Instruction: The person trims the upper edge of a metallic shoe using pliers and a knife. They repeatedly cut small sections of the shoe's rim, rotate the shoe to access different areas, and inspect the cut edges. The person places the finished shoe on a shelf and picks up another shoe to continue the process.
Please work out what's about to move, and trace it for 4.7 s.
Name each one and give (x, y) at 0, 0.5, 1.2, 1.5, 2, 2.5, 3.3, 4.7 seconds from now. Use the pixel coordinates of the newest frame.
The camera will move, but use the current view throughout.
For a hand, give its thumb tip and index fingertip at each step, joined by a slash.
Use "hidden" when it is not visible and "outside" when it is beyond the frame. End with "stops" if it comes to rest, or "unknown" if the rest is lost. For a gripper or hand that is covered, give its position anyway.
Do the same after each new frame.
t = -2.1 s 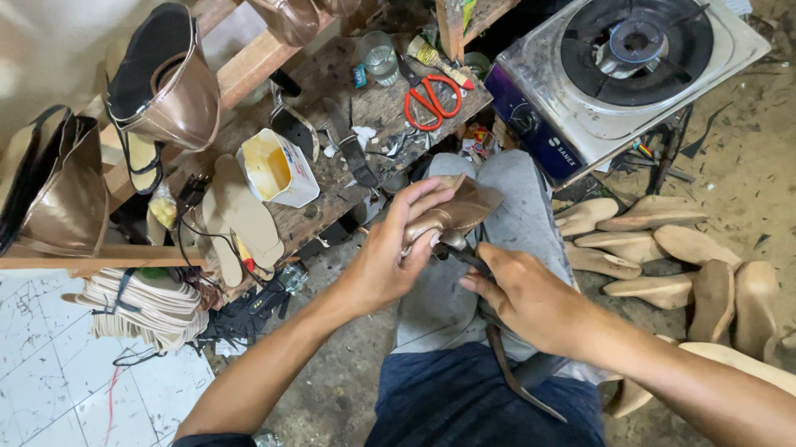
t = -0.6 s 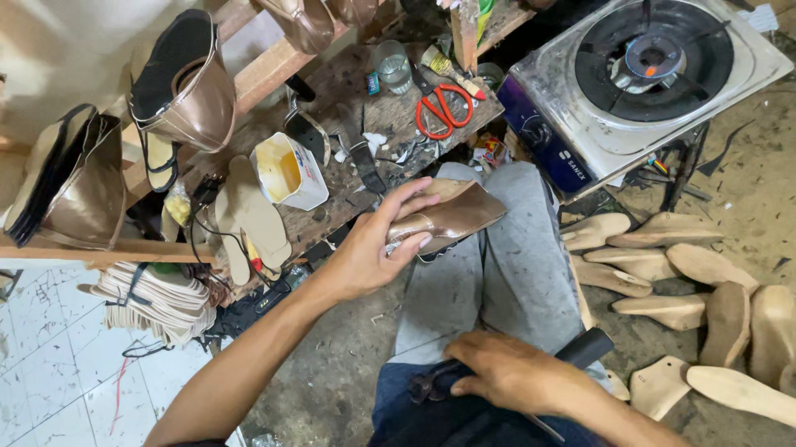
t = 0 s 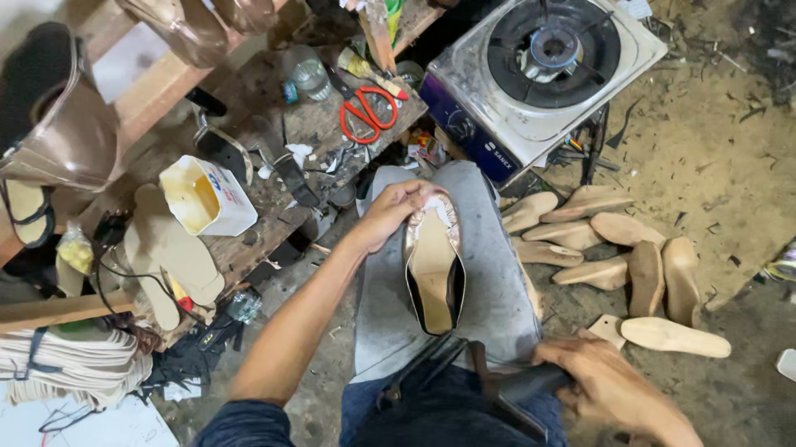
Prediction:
bronze metallic shoe on a wooden last: (433, 261) (437, 263) (443, 266) (445, 268) (444, 271) (446, 268) (443, 273) (436, 277)
cobbler's hammer with black grip: (516, 386) (630, 354) (559, 274) (482, 232) (557, 292) (497, 259) (489, 235) (548, 252)
left hand: (435, 190)/(449, 194) (413, 171)/(459, 204) (419, 176)/(462, 204) (422, 177)/(456, 194) (419, 178)/(463, 206) (424, 173)/(465, 201) (419, 177)/(462, 205) (409, 189)/(451, 214)
right hand: (565, 397)/(532, 356) (544, 326)/(556, 304) (507, 279)/(500, 281) (473, 261)/(483, 259) (523, 292)/(522, 284) (481, 284)/(492, 267) (476, 267)/(485, 257) (534, 273)/(513, 282)

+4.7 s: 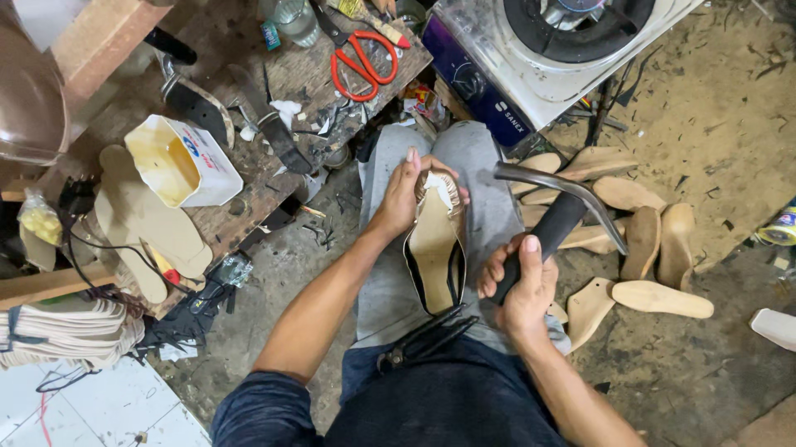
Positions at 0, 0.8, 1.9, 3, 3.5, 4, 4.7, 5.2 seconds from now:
bronze metallic shoe on a wooden last: (435, 243) (441, 240) (458, 255) (482, 230) (469, 207) (439, 196) (443, 234) (445, 224)
cobbler's hammer with black grip: (556, 221) (716, 319) (524, 367) stops
left hand: (407, 150)/(451, 177) (416, 144)/(465, 174) (393, 164)/(456, 120) (476, 241)/(449, 170) (429, 209)/(440, 161) (421, 231)/(427, 193) (456, 232)/(438, 156) (457, 206)/(439, 138)
right hand: (539, 241)/(516, 250) (617, 302)/(599, 261) (515, 291)/(473, 238) (480, 286)/(518, 261) (463, 268)/(495, 227) (445, 307)/(471, 244) (446, 215)/(451, 162) (430, 352)/(410, 320)

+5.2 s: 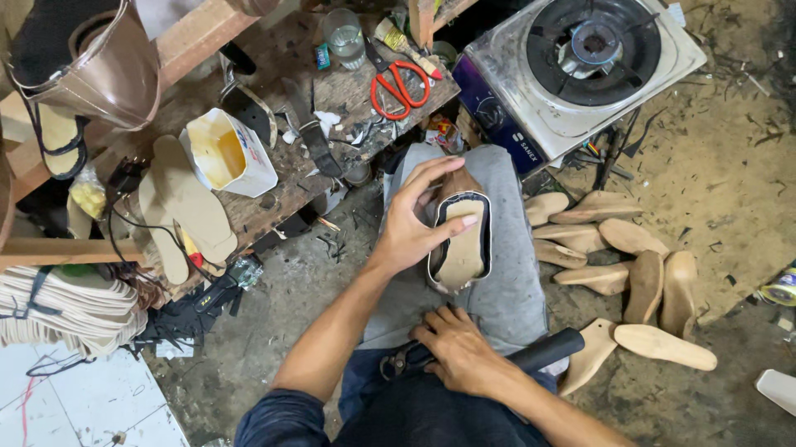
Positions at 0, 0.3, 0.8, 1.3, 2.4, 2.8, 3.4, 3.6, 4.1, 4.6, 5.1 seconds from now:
bronze metallic shoe on a wooden last: (459, 238) (468, 136) (487, 119) (483, 107) (505, 136) (515, 151) (500, 100) (498, 106) (462, 193) (450, 246) (455, 255)
black lasting pliers: (412, 358) (408, 332) (584, 148) (515, 151) (566, 221) (609, 230) (526, 165) (538, 152) (455, 283) (459, 334) (459, 334)
left hand: (472, 223)/(461, 160) (485, 178)/(487, 104) (496, 144)/(516, 67) (504, 148)/(516, 68) (509, 182)/(540, 116) (517, 193)/(552, 136) (490, 130)/(525, 72) (493, 136)/(520, 80) (470, 159)/(471, 99) (450, 228)/(451, 171) (463, 265)/(461, 197)
right hand: (430, 371)/(414, 336) (416, 339)/(414, 320) (531, 138)/(561, 138) (536, 161)/(543, 142) (553, 248)/(528, 236) (565, 225)/(572, 248) (508, 179)/(496, 179) (520, 179)/(530, 182) (455, 278)/(452, 270) (469, 237)/(474, 238) (471, 238)/(481, 259)

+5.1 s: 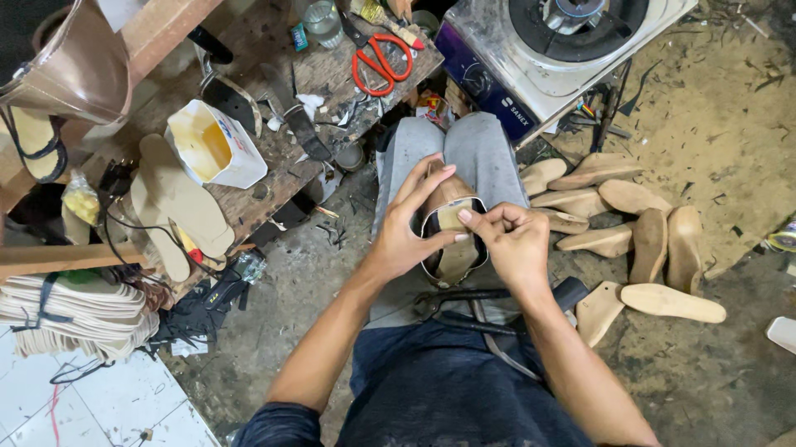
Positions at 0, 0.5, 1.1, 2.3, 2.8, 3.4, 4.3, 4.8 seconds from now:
bronze metallic shoe on a wooden last: (451, 230) (441, 180) (464, 187) (431, 161) (433, 155) (429, 161) (451, 168) (443, 163)
black lasting pliers: (460, 308) (460, 308) (460, 308) (460, 308) (460, 308) (460, 308) (450, 297) (462, 231)
left hand: (461, 238)/(452, 170) (452, 194)/(437, 135) (470, 202)/(476, 157) (437, 174)/(420, 125) (393, 144)/(364, 125) (390, 155)/(365, 137) (412, 198)/(404, 178) (416, 201)/(425, 172)
right hand: (467, 212)/(479, 231) (459, 218)/(495, 163) (490, 206)/(490, 161) (486, 200)/(513, 157) (476, 180)/(484, 150) (430, 181)/(435, 134) (455, 299)/(460, 286) (465, 250)/(456, 234)

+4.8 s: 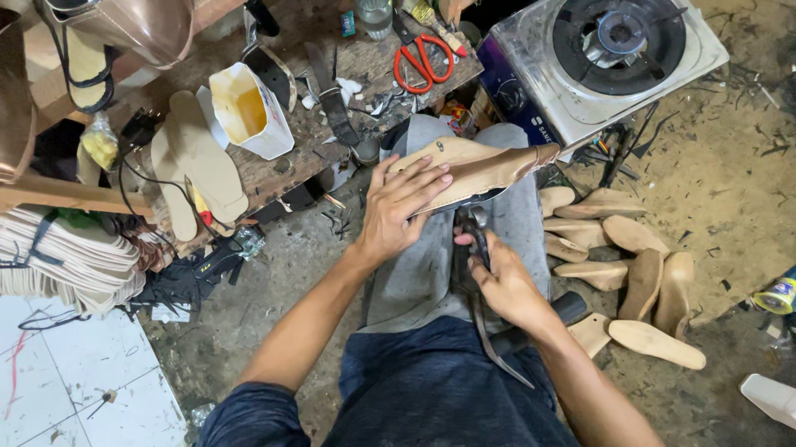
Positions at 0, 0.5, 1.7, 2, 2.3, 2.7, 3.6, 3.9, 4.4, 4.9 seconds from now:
bronze metallic shoe on a wooden last: (466, 170) (472, 164) (483, 145) (482, 150) (474, 156) (470, 155) (466, 162) stops
black lasting pliers: (475, 238) (459, 214) (492, 184) (493, 189) (495, 191) (503, 184) (506, 190) (499, 193) stops
left hand: (433, 203)/(448, 176) (427, 191)/(448, 171) (463, 171)/(476, 131) (464, 175)/(478, 131) (455, 178)/(469, 134) (468, 170)/(477, 125) (467, 179)/(477, 136) (471, 184)/(477, 139) (475, 178)/(481, 144) (477, 176)/(477, 143)
right hand: (471, 259)/(465, 242) (448, 226)/(460, 221) (509, 207)/(507, 193) (508, 238)/(504, 208) (509, 217)/(507, 198) (530, 223)/(524, 201) (509, 226)/(506, 208) (517, 227)/(513, 205) (527, 223)/(522, 204) (531, 221)/(524, 204)

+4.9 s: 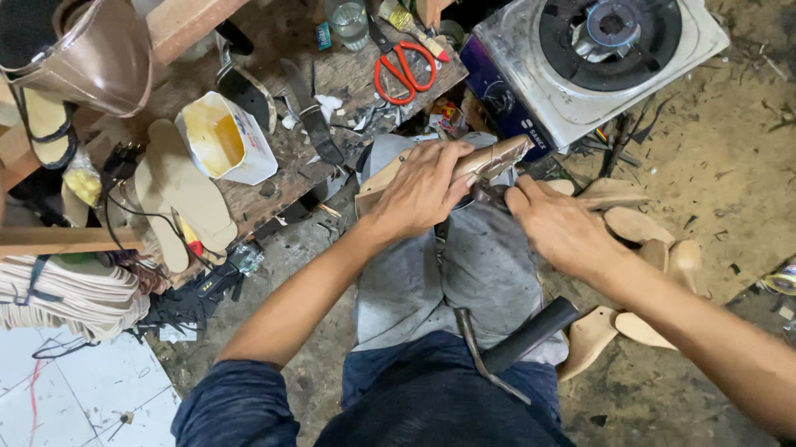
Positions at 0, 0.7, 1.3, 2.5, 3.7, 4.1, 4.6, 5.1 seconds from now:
bronze metallic shoe on a wooden last: (453, 170) (454, 167) (455, 183) (451, 188) (460, 178) stops
black lasting pliers: (494, 196) (460, 314) stops
cobbler's hammer with black grip: (512, 346) (509, 354) (760, 266) (535, 203) (508, 220) (480, 228) (507, 218) (571, 199)
left hand: (469, 182)/(466, 148) (478, 172)/(470, 146) (450, 195)/(472, 148) (448, 201)/(459, 163) (413, 191)/(404, 164) stops
right hand: (528, 223)/(520, 206) (522, 357)/(503, 321) (629, 290)/(652, 261) (500, 225)/(503, 232) (476, 227)/(477, 232) (460, 227)/(469, 223) (483, 210)/(482, 220) (549, 192)/(530, 215)

